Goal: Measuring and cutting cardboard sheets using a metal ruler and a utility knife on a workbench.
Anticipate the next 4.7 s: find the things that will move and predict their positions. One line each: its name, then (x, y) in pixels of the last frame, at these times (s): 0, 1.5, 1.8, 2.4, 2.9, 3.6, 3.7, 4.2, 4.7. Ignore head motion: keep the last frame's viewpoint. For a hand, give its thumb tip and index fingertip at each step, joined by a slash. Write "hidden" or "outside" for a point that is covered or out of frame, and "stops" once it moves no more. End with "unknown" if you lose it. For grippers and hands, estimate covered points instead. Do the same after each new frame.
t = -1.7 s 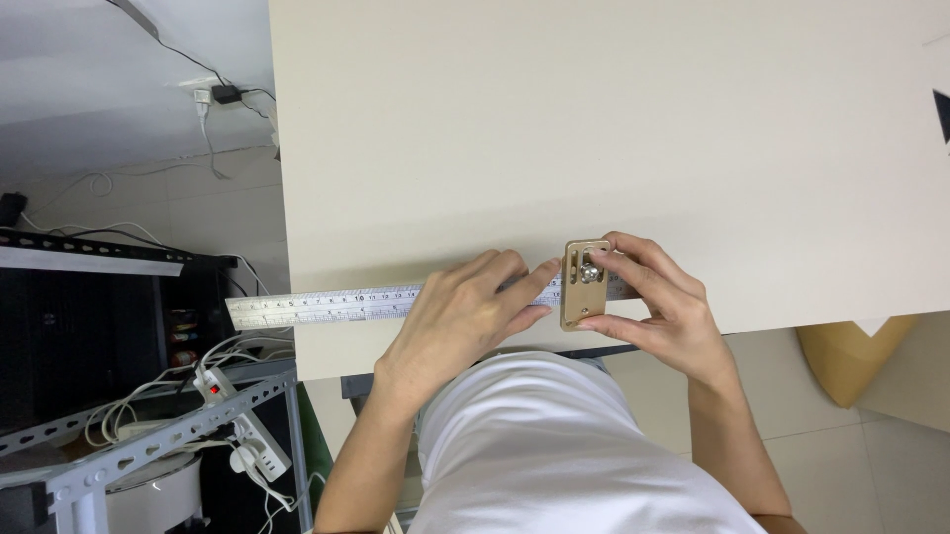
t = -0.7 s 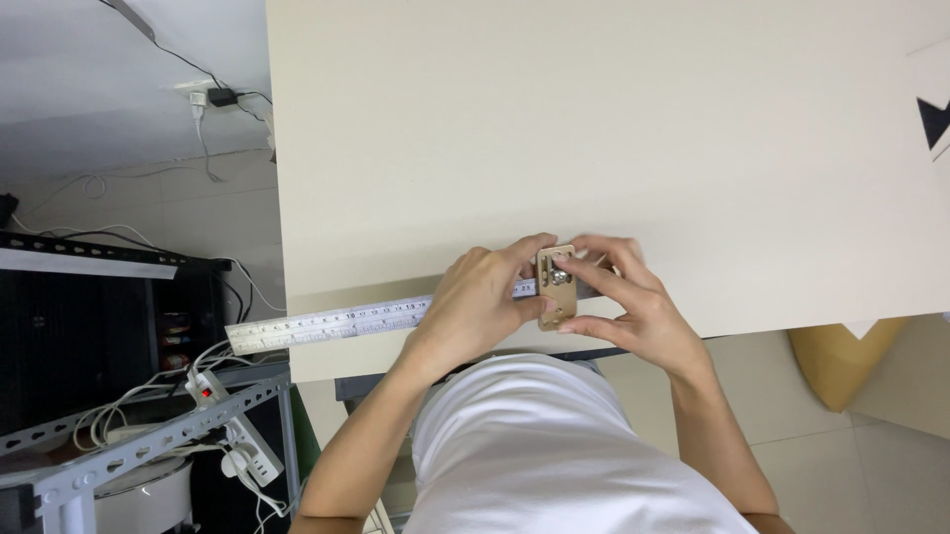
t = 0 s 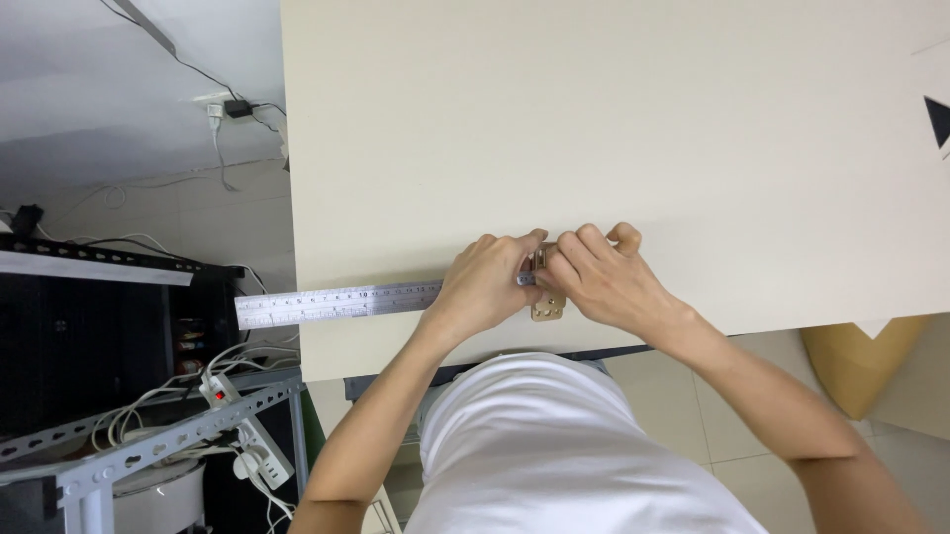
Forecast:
short steel ruler with brass stop: (423, 297) (435, 313) (464, 335) (507, 259) (509, 256) (510, 251) (547, 240) (645, 212) (806, 132)
large cardboard sheet: (631, 136) (631, 136) (631, 136) (631, 136) (631, 136) (655, 149) (672, 149) (781, 154) (687, 99)
left hand: (537, 296)/(545, 252) (547, 280)/(525, 219) (567, 277)/(568, 215) (501, 301)/(470, 251) unknown
right hand: (547, 269)/(568, 267) (539, 250)/(550, 260) (587, 248)/(584, 265) (942, 316)/(938, 322) outside outside outside outside (897, 232)/(908, 234)

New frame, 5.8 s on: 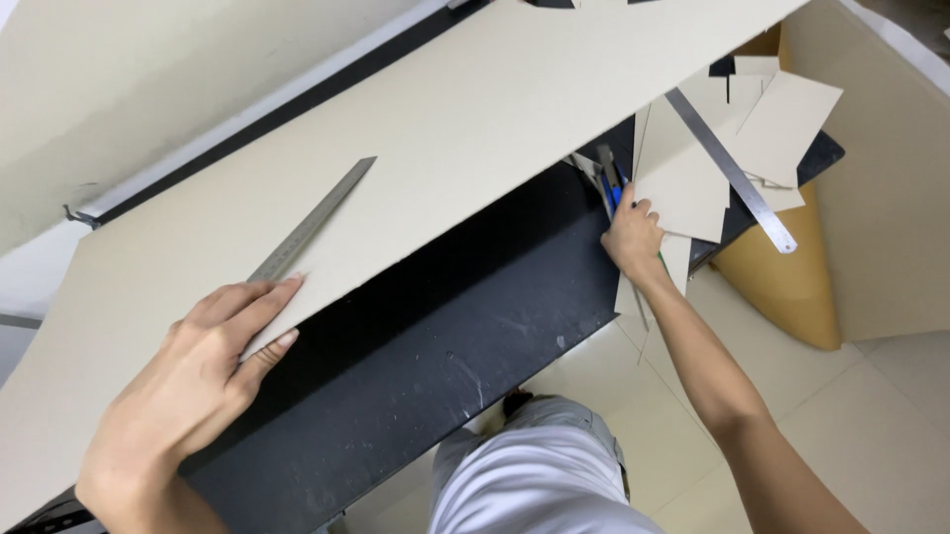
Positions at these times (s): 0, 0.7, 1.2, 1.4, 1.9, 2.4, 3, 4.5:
short steel ruler with brass stop: (301, 237) (330, 283) (332, 274) (312, 261) (327, 270) (366, 336) (234, 408) (234, 408)
large cardboard sheet: (341, 200) (372, 233) (370, 231) (368, 232) (355, 245) (343, 271) (321, 277) (321, 277)
blue utility knife: (612, 185) (675, 217) (675, 217) (675, 217) (654, 218) (633, 220) (125, 336) (125, 336)
stack of white handwritten notes: outside outside outside outside outside outside outside (118, 226)
green-handled pliers: (653, 252) (653, 252) (653, 252) (653, 252) (621, 216) (597, 187) hidden hidden
left hand: (285, 344)/(297, 282) (362, 401)/(349, 331) (362, 403)/(347, 335) (342, 399)/(327, 328) (402, 396)/(358, 325) (405, 398)/(406, 384) (233, 398)/(237, 384) (2, 251)/(34, 256)
right hand: (616, 236)/(633, 189) (661, 173)/(701, 158) (693, 180)/(702, 180) (730, 155)/(734, 158) (662, 218)/(672, 192) (596, 254)/(607, 215) outside (93, 195)/(97, 186)

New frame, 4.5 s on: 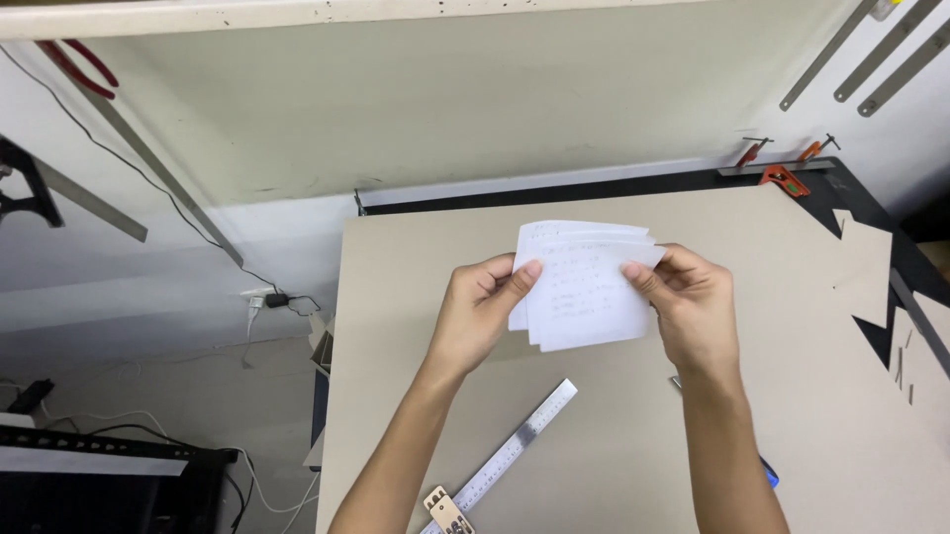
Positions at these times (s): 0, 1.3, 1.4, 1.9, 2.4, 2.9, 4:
stack of white handwritten notes: (585, 285) (572, 239) (577, 229) (546, 240) (554, 237) (513, 335) (532, 297)
left hand: (529, 274)/(538, 286) (500, 252)/(480, 233) (489, 252)/(474, 232) (525, 254)/(505, 235) (530, 267)/(505, 230) (506, 343)/(496, 324) (518, 295)/(516, 285)
right hand: (623, 266)/(627, 260) (671, 237)/(699, 215) (689, 223)/(721, 206) (614, 226)/(595, 214) (596, 229)/(601, 206) (524, 341)/(526, 317) (558, 285)/(562, 275)

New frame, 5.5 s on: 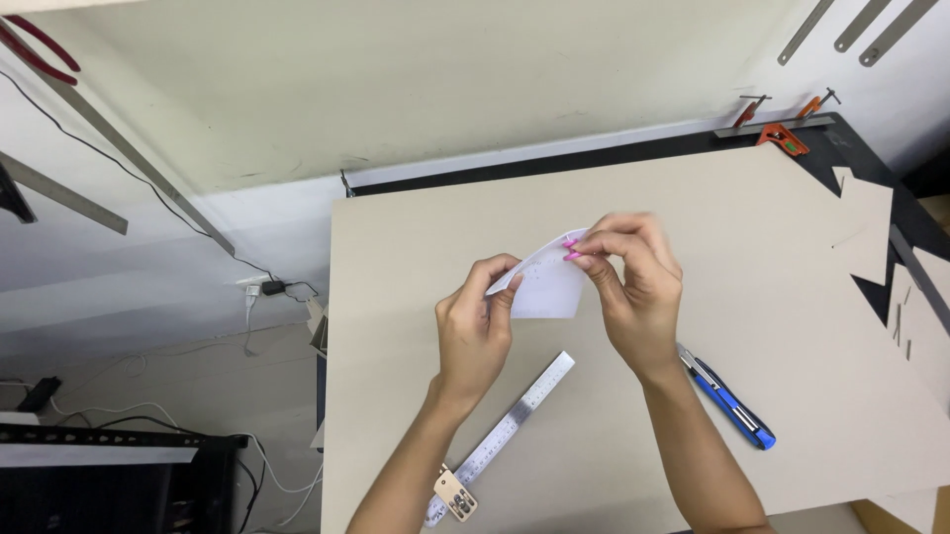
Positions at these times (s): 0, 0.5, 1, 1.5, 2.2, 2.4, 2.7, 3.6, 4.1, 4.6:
stack of white handwritten notes: (543, 277) (561, 14) (568, 4) (568, 5) outside outside (558, 2) (565, 4) outside (582, 1)
pink pushpin: (572, 249) outside outside outside outside outside outside stops
left hand: (514, 276)/(522, 267) (535, 13)/(534, 7) (543, 0)/outside outside (529, 13)/(523, 12) (502, 28)/(513, 41) (505, 43)/(514, 47) (509, 56)/(499, 35) (525, 64)/(496, 23) (525, 63)/(475, 12)
right hand: (581, 245)/(580, 243) outside outside outside outside outside outside (618, 26)/(633, 8) (628, 15)/outside (591, 42)/(610, 10)

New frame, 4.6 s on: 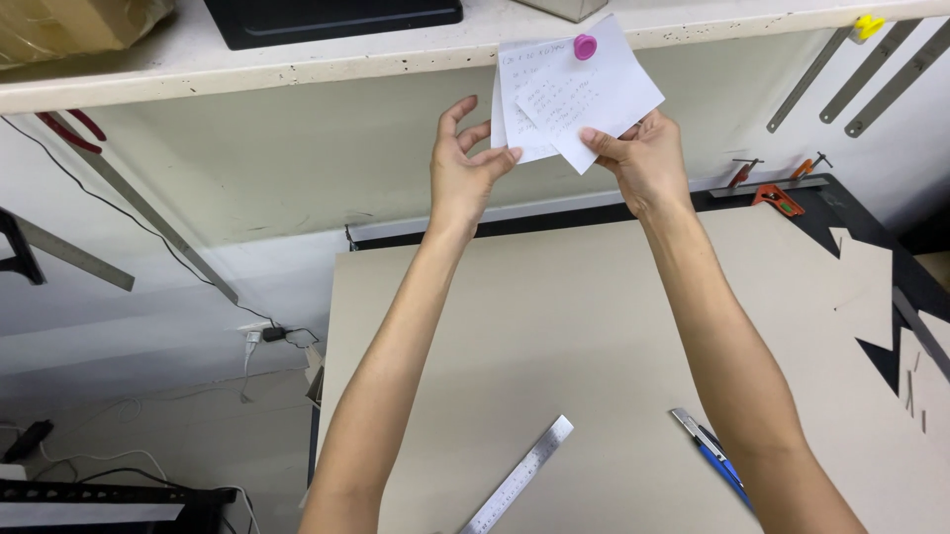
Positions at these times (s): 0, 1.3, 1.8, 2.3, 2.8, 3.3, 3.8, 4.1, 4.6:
stack of white handwritten notes: (572, 95) (586, 87) (585, 86) (579, 81) (595, 81) (568, 83) (563, 95) stops
left hand: (519, 148)/(473, 101) (552, 142)/(468, 76) (523, 134)/(489, 97) (556, 159)/(559, 132) (529, 157)/(527, 129) (504, 134)/(516, 122) (503, 130)/(512, 123) (511, 140)/(486, 118) (520, 134)/(504, 113)
right hand: (581, 130)/(598, 101) (530, 133)/(619, 40) (633, 75)/(655, 30) (580, 108)/(586, 81) (624, 72)/(627, 66) (621, 63)/(632, 4) (655, 78)/(651, 60) (605, 109)/(604, 88) (599, 113)/(615, 92)

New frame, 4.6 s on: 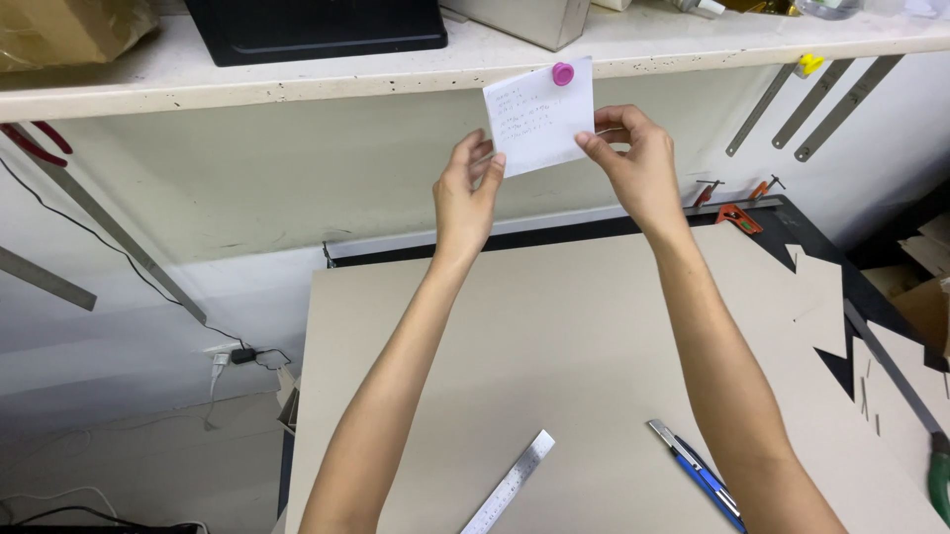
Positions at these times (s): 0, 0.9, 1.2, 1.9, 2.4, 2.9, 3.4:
short steel ruler with brass stop: (488, 512) (488, 512) (488, 512) (488, 512) (488, 512) (486, 510) (433, 533)
blue utility knife: (698, 472) (698, 472) (698, 472) (698, 472) (698, 472) (699, 471) (733, 496)
stack of white handwritten notes: (540, 116) (562, 108) (566, 99) (562, 111) (537, 125) hidden hidden
left hand: (504, 155)/(487, 134) (495, 150)/(495, 145) (493, 153)/(497, 147) (491, 155)/(496, 147) (482, 159)/(492, 152) outside/(423, 506) outside
right hand: (578, 136)/(592, 116) (666, 43)/(655, 30) outside/(671, 2) (654, 96)/(645, 70) (580, 149)/(579, 149) (699, 468)/(743, 446) outside

